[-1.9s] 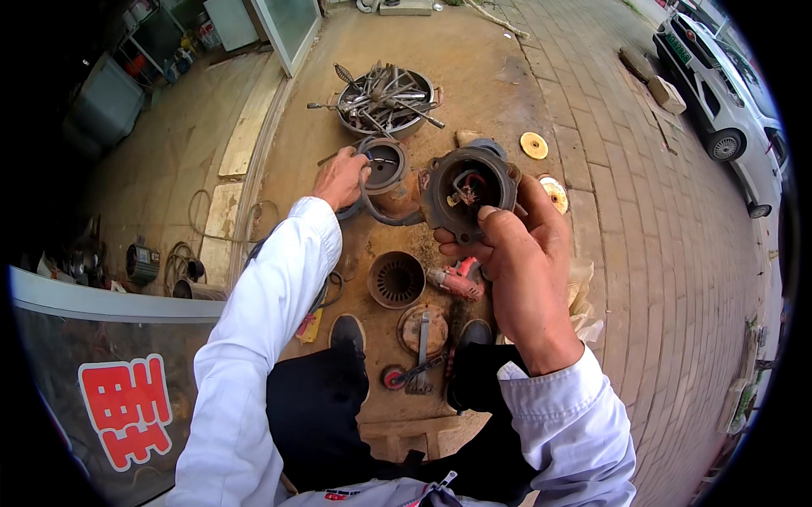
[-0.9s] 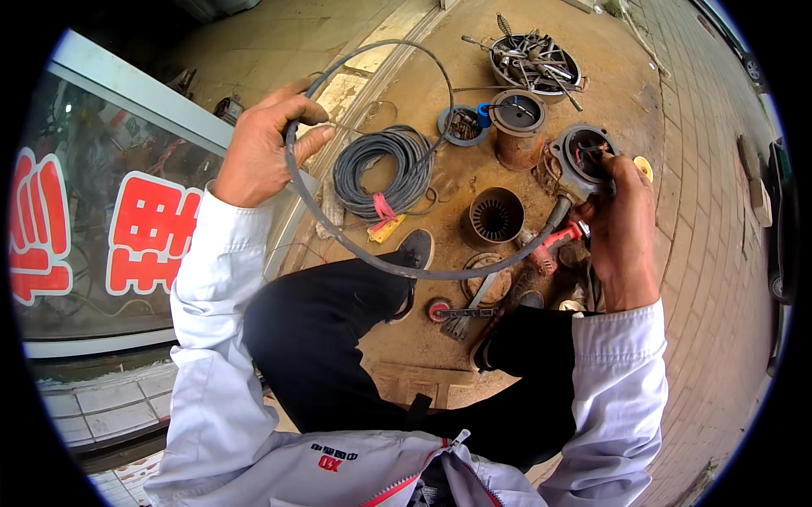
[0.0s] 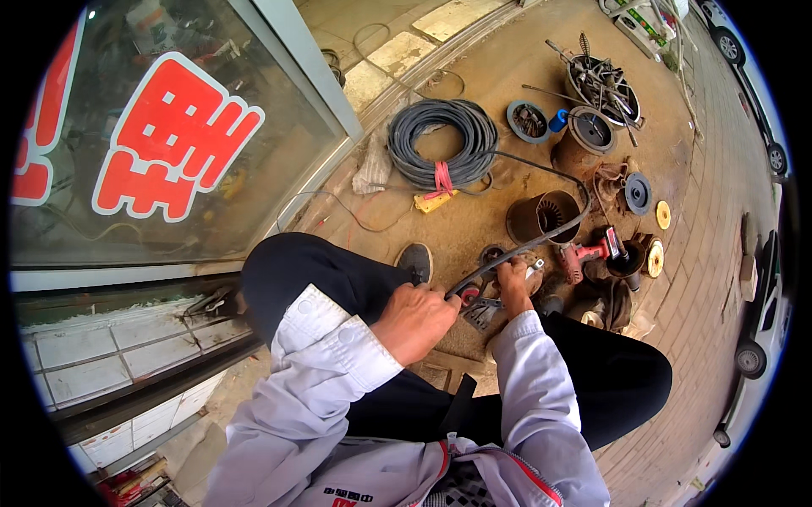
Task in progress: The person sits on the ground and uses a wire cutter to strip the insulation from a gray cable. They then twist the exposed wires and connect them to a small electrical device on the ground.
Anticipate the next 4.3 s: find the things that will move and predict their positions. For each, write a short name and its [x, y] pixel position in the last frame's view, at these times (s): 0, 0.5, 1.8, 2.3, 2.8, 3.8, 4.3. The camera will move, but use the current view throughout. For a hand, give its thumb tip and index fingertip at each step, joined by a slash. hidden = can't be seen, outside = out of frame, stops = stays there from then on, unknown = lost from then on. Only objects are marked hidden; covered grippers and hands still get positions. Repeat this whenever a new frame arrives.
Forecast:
round metal pump end cap: [494, 260] [487, 235] stops
dark pump power cord: [527, 246] [525, 264] [582, 236] stops
gray cable with exposed wire ends: hidden hidden [379, 197] [413, 174] [376, 188] [443, 207] [456, 215]
left hand: [433, 318]/[439, 309] [440, 312]/[448, 300] [365, 188]/[367, 191] [417, 182]/[418, 180] [382, 180]/[384, 178] [451, 212]/[442, 204] [453, 223]/[446, 217]
right hand: [495, 262]/[497, 254] [499, 264]/[496, 262] [518, 310]/[515, 309] [574, 292]/[572, 286] [625, 293]/[619, 283] [483, 251]/[483, 245] [469, 212]/[463, 212]

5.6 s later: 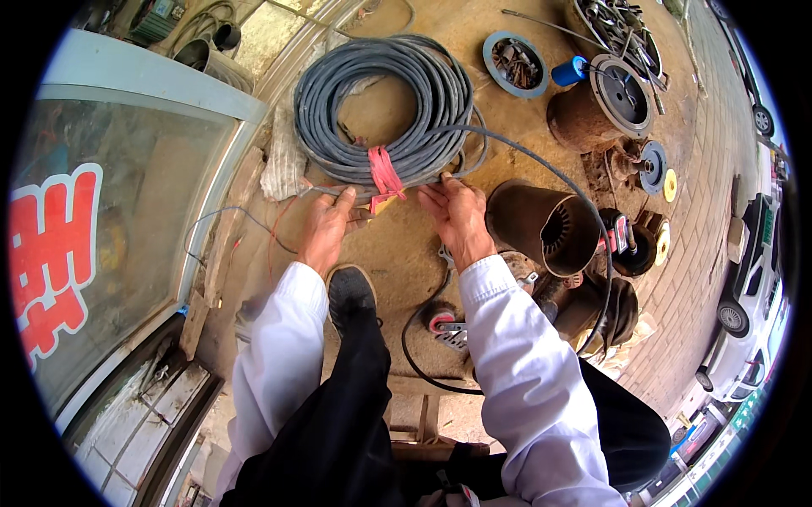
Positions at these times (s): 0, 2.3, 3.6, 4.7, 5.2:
gray cable with exposed wire ends: [349, 209] hidden [667, 495] [644, 502] outside

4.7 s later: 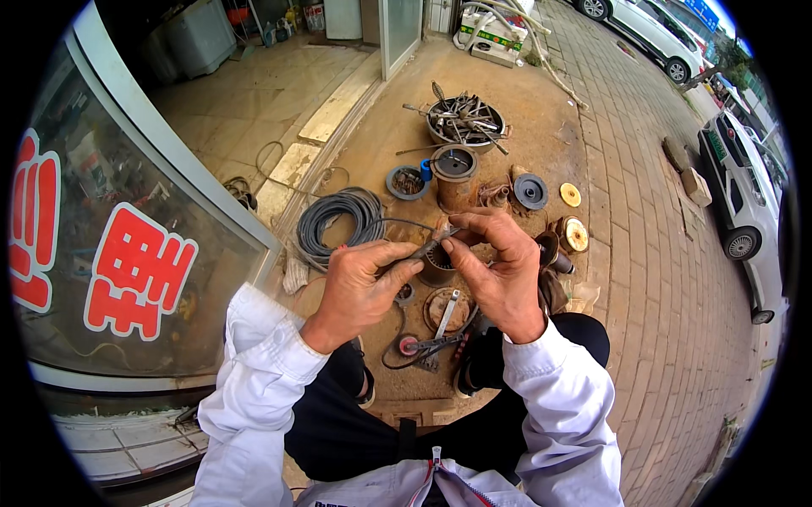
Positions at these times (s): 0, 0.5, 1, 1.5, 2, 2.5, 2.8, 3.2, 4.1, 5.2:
gray cable with exposed wire ends: [422, 250] [422, 255] [420, 253] [422, 254] [422, 249] [389, 193] [417, 197] [411, 242] [416, 237] [382, 124]
large metal scissors: hidden hidden hidden hidden hidden hidden hidden [476, 116] [480, 94] [437, 140]
left hand: [414, 267]/[413, 249] [417, 266]/[416, 250] [417, 264]/[423, 249] [420, 270]/[418, 256] [422, 258]/[421, 251] [398, 195]/[387, 196] [420, 207]/[409, 203] [404, 245]/[398, 238] [404, 243]/[404, 237] [409, 108]/[433, 139]
right hand: [451, 245]/[456, 221] [452, 257]/[456, 238] [437, 276]/[440, 257] [438, 254]/[438, 252] [437, 266]/[444, 263] [526, 195]/[528, 196] [517, 180]/[518, 183] [488, 117]/[487, 115] [496, 85]/[496, 90] [476, 225]/[464, 234]

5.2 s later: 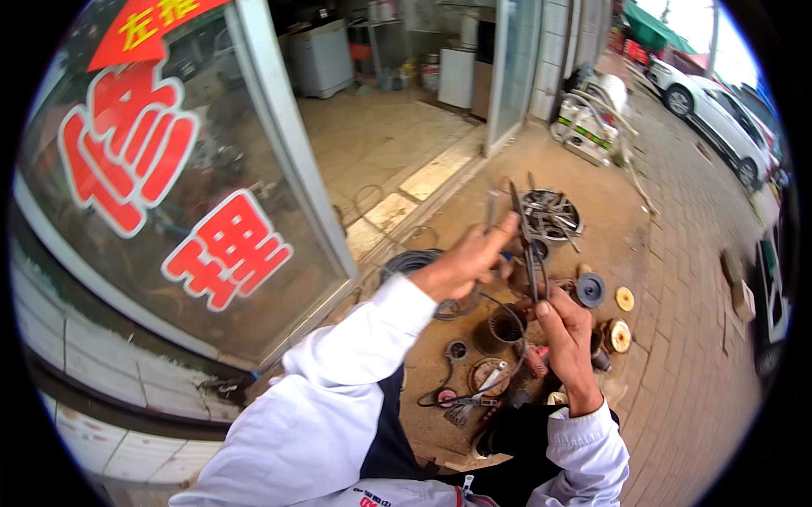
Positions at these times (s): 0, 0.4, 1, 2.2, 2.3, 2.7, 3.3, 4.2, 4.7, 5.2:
gray cable with exposed wire ends: [490, 218] [506, 250] [484, 249] [486, 277] [488, 277] [489, 281] [486, 282] [480, 288] [485, 261] [489, 283]
large metal scissors: [527, 241] [511, 271] [544, 261] [527, 288] [528, 290] [528, 293] [516, 305] [516, 310] [533, 301] [520, 301]
left hand: [513, 213]/[521, 237] [520, 258]/[519, 262] [478, 255]/[489, 263] [478, 290]/[484, 281] [477, 290]/[482, 282] [482, 293]/[489, 278] [480, 293]/[493, 279] [479, 297]/[492, 284] [477, 266]/[484, 262] [482, 278]/[489, 278]
right hand: [539, 306]/[528, 312] [502, 311]/[496, 302] [520, 292]/[534, 304] [520, 309]/[548, 304] [520, 309]/[549, 307] [511, 313]/[549, 310] [502, 320]/[539, 321] [500, 321]/[537, 328] [508, 321]/[546, 320] [510, 316]/[541, 313]

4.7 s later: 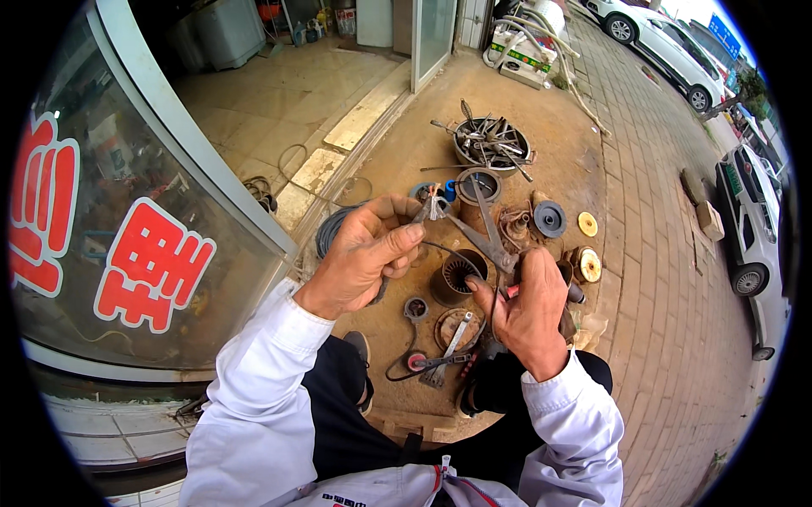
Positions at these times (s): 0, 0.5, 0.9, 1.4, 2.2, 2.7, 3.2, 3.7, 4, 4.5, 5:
gray cable with exposed wire ends: [422, 215] [434, 243] [438, 244] [443, 247] [448, 240] [466, 265] [464, 290] [450, 249] [451, 255] [454, 261] [445, 262]
large metal scissors: [497, 255] [480, 255] [483, 259] [484, 259] [534, 237] [546, 232] [510, 242] [530, 243] [503, 271] [495, 279] [492, 282]
left hand: [412, 225]/[422, 216] [423, 239]/[434, 237] [426, 247]/[436, 237] [436, 253]/[445, 247] [434, 247]/[446, 234] [453, 271]/[465, 266] [459, 290]/[459, 291] [440, 257]/[447, 249] [438, 263]/[446, 251] [444, 274]/[454, 262] [438, 268]/[448, 261]
right hand: [469, 283]/[517, 277] [471, 275]/[510, 268] [465, 280]/[507, 275] [467, 280]/[510, 276] [508, 252]/[507, 270] [495, 268]/[501, 244] [485, 282]/[507, 274] [509, 271]/[544, 253] [493, 296]/[533, 272] [481, 303]/[523, 288] [479, 301]/[521, 291]

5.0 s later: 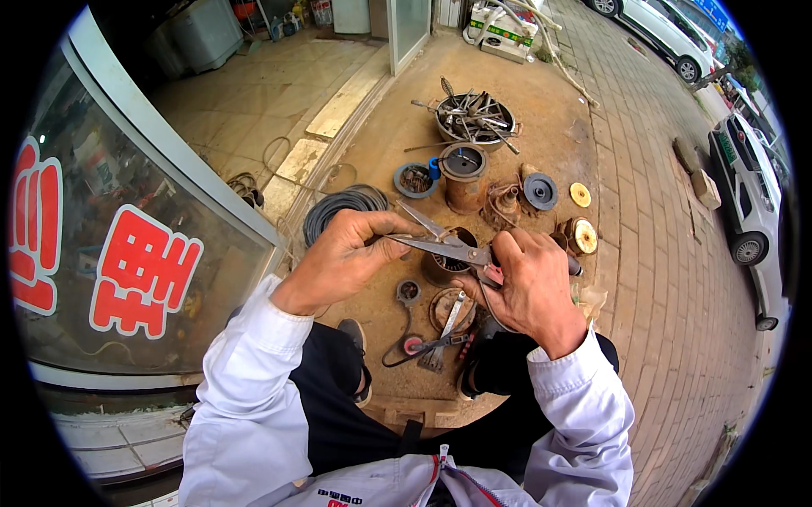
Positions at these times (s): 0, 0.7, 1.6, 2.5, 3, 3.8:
gray cable with exposed wire ends: [420, 237] [421, 234] [421, 239] [421, 225] [435, 263] [436, 247]
large metal scissors: [473, 256] [472, 253] [472, 255] [498, 198] [495, 187] [524, 197]
left hand: [411, 244]/[424, 237] [413, 245]/[422, 239] [413, 243]/[421, 235] [406, 223]/[423, 232] [426, 259]/[437, 265] [423, 246]/[437, 250]
right hand: [461, 278]/[505, 264] [456, 283]/[502, 262] [461, 277]/[503, 271] [452, 250]/[471, 218] [452, 237]/[464, 228] [474, 239]/[479, 224]

